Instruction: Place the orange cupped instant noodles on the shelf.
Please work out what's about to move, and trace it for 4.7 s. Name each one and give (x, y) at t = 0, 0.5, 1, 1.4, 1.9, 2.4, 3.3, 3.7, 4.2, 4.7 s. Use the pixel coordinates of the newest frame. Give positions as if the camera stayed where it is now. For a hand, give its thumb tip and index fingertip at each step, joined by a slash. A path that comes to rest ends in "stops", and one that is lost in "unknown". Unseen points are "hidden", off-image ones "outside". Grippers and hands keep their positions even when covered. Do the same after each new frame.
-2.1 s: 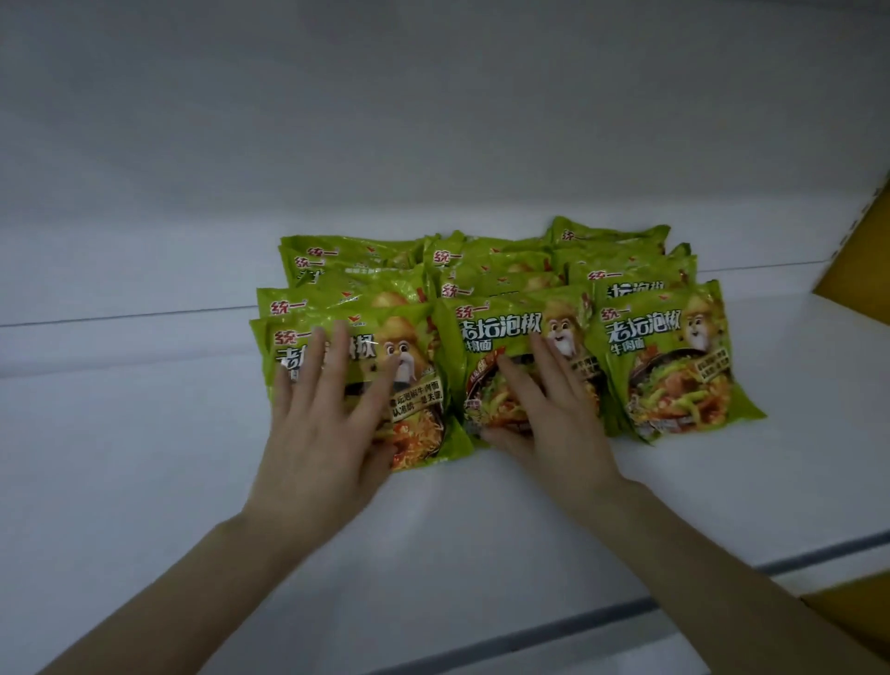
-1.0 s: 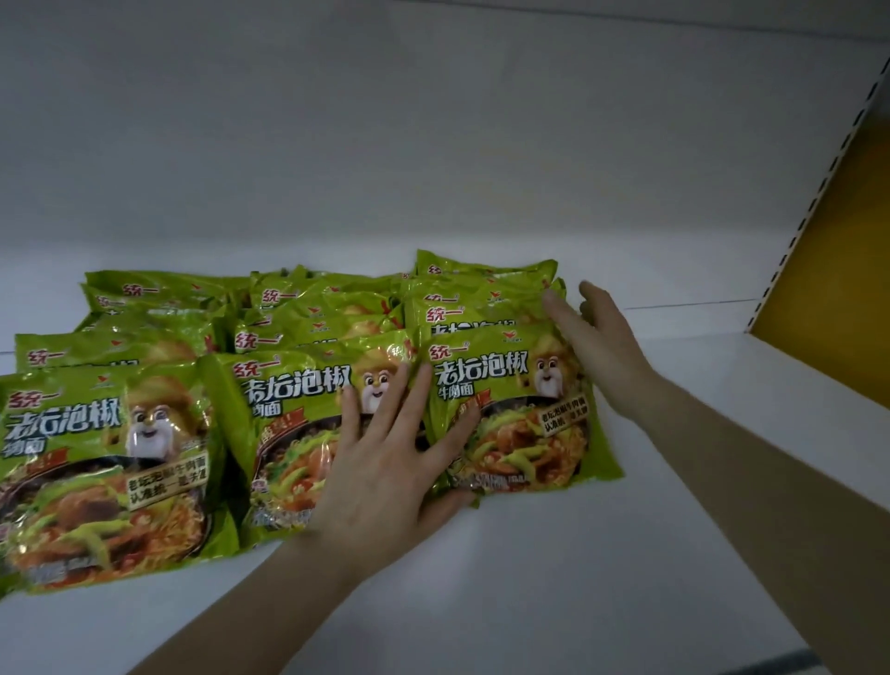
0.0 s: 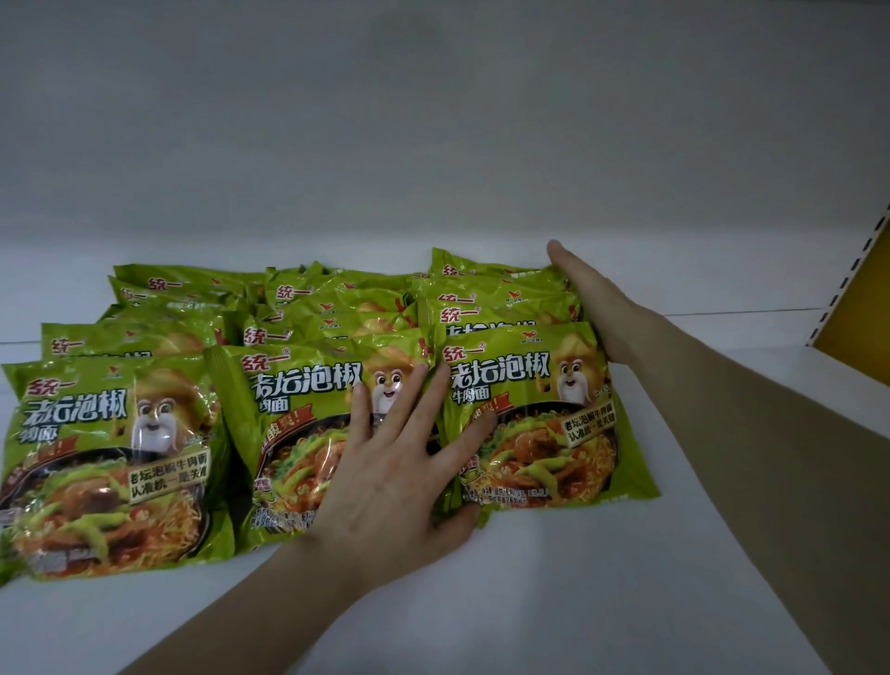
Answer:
left hand: (476, 505)/(480, 407) (464, 487)/(464, 407) (360, 483)/(369, 424) (343, 500)/(356, 429) (201, 518)/(211, 429) (189, 514)/(204, 433) (133, 453)/(45, 360) (203, 522)/(264, 443) (267, 518)/(269, 442) (316, 499)/(332, 418)
right hand: (536, 236)/(526, 280) (560, 299)/(572, 258) (496, 469)/(512, 385) (496, 472)/(511, 393) (364, 519)/(335, 429) (374, 504)/(355, 438) (368, 504)/(354, 436) (482, 485)/(511, 408) (482, 482)/(509, 410) (493, 458)/(498, 382)

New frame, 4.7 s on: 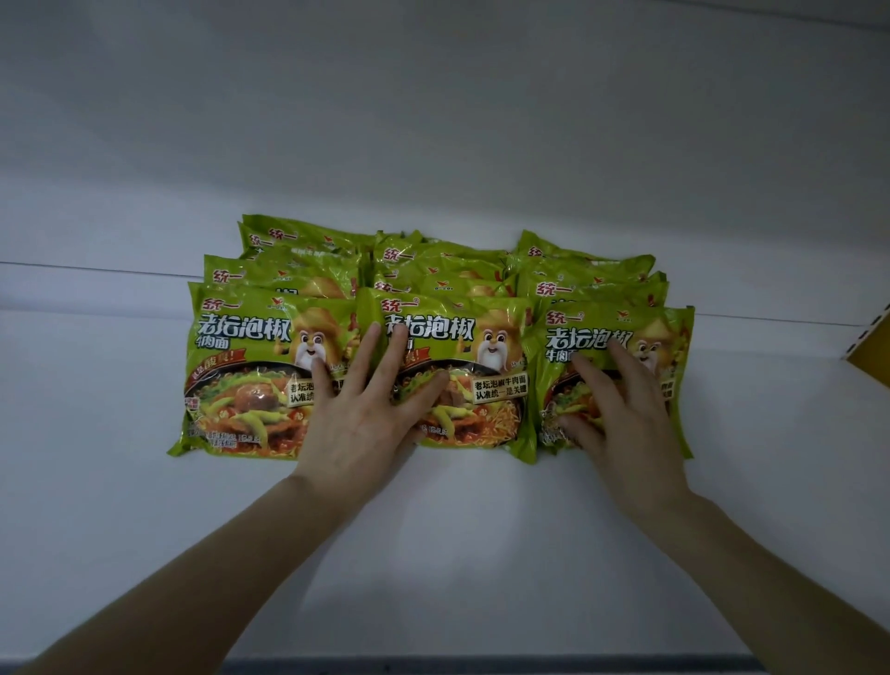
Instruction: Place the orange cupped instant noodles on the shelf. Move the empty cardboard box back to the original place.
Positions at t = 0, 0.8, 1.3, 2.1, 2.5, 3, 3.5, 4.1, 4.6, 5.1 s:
left hand: (411, 435)/(435, 369) (418, 439)/(418, 385) (439, 649)/(405, 662) unknown
right hand: (560, 420)/(576, 356) (571, 418)/(586, 374) (616, 488)/(613, 447) unknown

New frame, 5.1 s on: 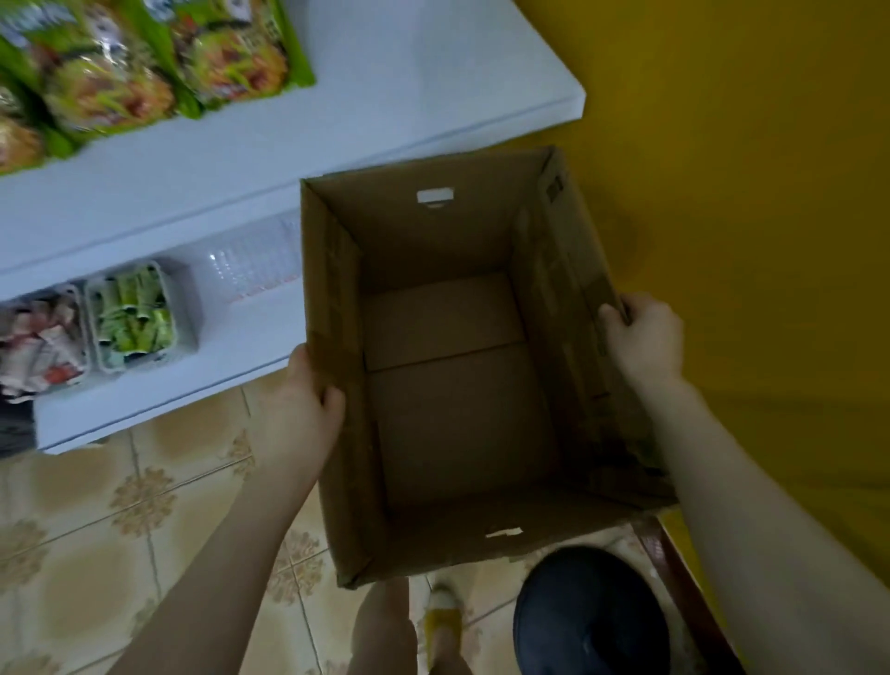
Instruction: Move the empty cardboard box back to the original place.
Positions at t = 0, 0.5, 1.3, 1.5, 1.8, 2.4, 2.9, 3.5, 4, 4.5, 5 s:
empty brown cardboard box: (470, 365) (339, 395) outside outside outside hidden hidden outside outside outside outside
left hand: (328, 380)/(307, 339) outside unknown
right hand: (607, 301)/(608, 306) (493, 295)/(492, 280) unknown

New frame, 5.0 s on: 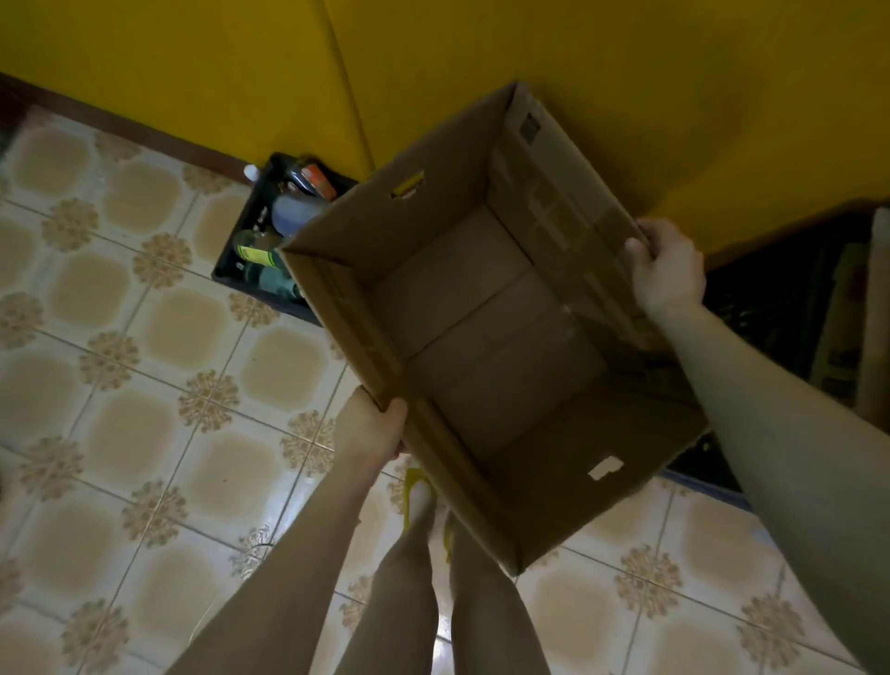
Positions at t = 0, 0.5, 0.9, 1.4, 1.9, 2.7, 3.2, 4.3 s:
empty brown cardboard box: (494, 331) (534, 332) (553, 343) (557, 336) (568, 307) (579, 298) stops
left hand: (397, 404)/(395, 408) (443, 413)/(434, 419) (466, 435)/(465, 442) (489, 413)/(490, 419) (536, 414)/(538, 411) (555, 395)/(563, 400) (477, 338)/(453, 351) (413, 341)/(416, 306)
right hand: (633, 236)/(637, 223) (664, 236)/(665, 220) (673, 237)/(667, 222) (650, 223)/(645, 207) (647, 224)/(660, 190) (674, 293)/(701, 263) (699, 411)/(729, 401) (705, 444)/(734, 412)

